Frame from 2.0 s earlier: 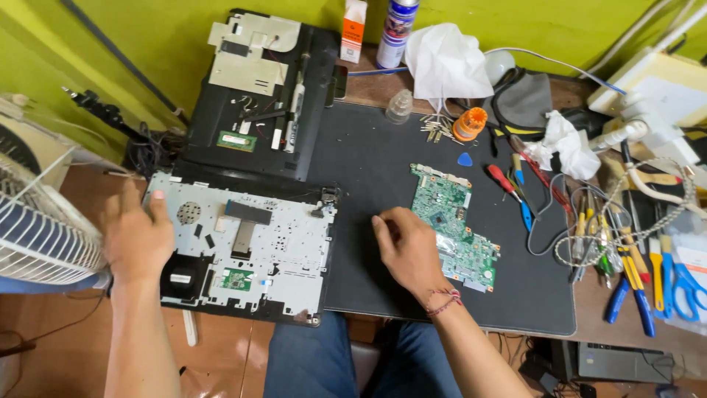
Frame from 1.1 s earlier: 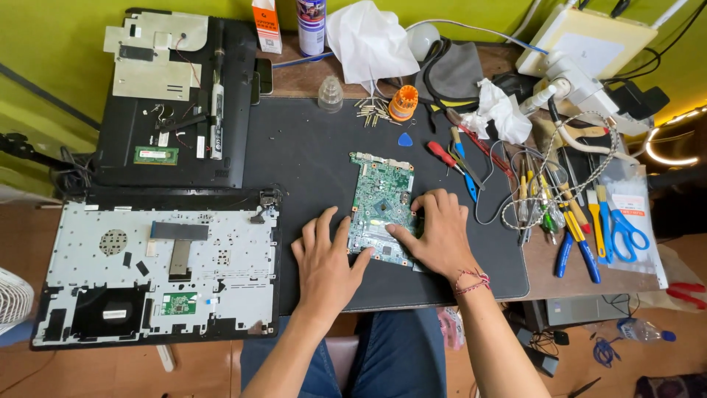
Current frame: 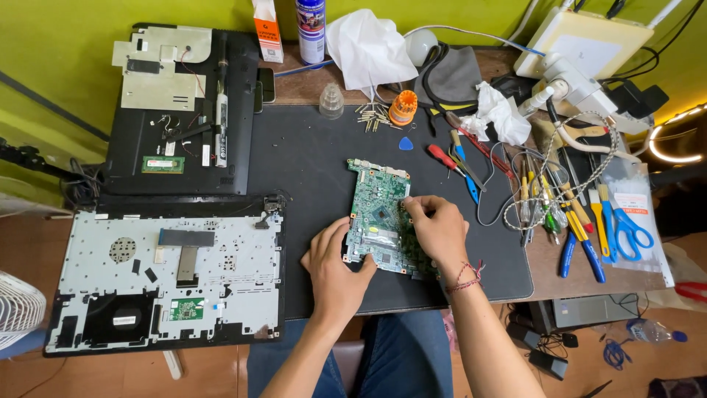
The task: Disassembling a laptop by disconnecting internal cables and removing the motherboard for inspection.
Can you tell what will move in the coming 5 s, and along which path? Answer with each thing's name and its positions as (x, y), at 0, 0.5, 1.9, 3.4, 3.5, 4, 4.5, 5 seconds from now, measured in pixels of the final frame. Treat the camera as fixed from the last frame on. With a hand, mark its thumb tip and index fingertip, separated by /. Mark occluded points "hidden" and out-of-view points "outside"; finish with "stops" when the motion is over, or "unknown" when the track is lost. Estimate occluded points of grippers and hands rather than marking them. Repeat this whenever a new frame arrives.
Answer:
green laptop motherboard: (383, 219) (373, 218) (369, 204) (358, 214) (360, 214) (362, 211) stops
left hand: (368, 257)/(350, 227) (341, 246)/(324, 218) (321, 239)/(338, 220) (351, 217)/(341, 216) (348, 216)/(341, 216) (361, 215)/(347, 212) (359, 211)/(347, 215) (352, 210)/(336, 219)
right hand: (407, 200)/(409, 208) (413, 193)/(411, 197) (430, 203)/(420, 188) (413, 215)/(407, 195) (414, 215)/(408, 195) (409, 212)/(404, 198) (420, 201)/(418, 192) (471, 147)/(468, 140)

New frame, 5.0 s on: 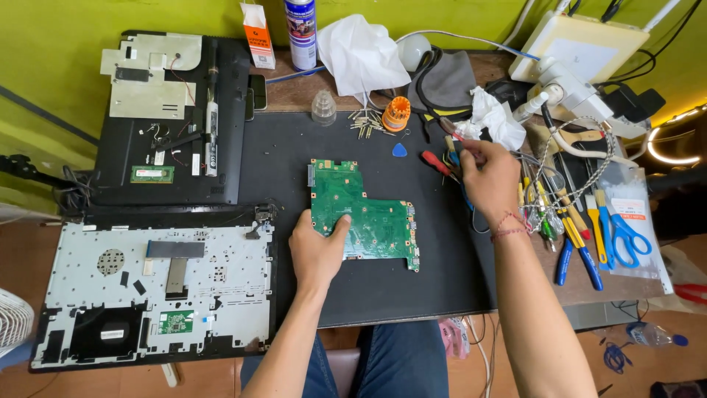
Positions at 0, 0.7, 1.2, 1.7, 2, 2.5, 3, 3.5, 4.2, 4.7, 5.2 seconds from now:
red toothbrush: (471, 148) (472, 144) (476, 127) (473, 131) (390, 226) (374, 225) (376, 223) (373, 238) (375, 229) (372, 234) (373, 226)
left hand: (344, 219)/(328, 228) (340, 213)/(328, 223) (335, 212)/(327, 220) (334, 229)/(319, 206) (336, 231)/(320, 205) (337, 232)/(324, 203) (337, 234)/(326, 206) (336, 231)/(332, 206) stops
right hand: (465, 153)/(462, 147) (468, 146)/(479, 140) (481, 135)/(484, 127) (478, 143)/(475, 127) (397, 230)/(373, 216) (388, 229)/(354, 218) (387, 233)/(354, 219) (387, 241)/(354, 231) (393, 238)/(358, 224) (388, 239)/(352, 227) (389, 233)/(353, 222)

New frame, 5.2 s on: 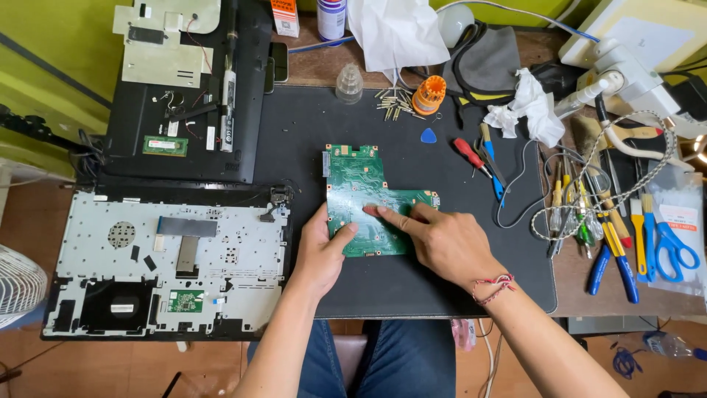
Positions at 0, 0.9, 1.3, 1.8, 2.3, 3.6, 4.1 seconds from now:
red toothbrush: (401, 221) (403, 229) (423, 223) (409, 233) (407, 210) (516, 139) (527, 145)
left hand: (359, 224)/(352, 193) (358, 223)/(353, 194) (359, 223)/(349, 190) (359, 224)/(346, 190) (360, 225)/(350, 192) (363, 213)/(360, 214) (370, 217)/(361, 212)
right hand: (415, 227)/(376, 213) (418, 230)/(380, 217) (433, 224)/(403, 212) (423, 232)/(386, 222) (420, 216)/(381, 204) (520, 148)/(518, 130) (435, 210)/(437, 187)

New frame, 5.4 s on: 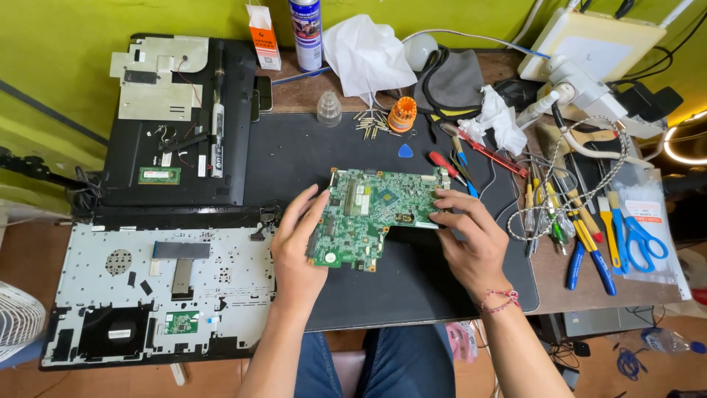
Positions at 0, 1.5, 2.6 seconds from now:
green laptop motherboard: (373, 208) (355, 204) (361, 203)
left hand: (334, 231)/(328, 196) (339, 260)/(320, 233) (416, 252)/(417, 248)
right hand: (430, 215)/(430, 215) (408, 223)/(406, 213) (545, 92)/(544, 98)

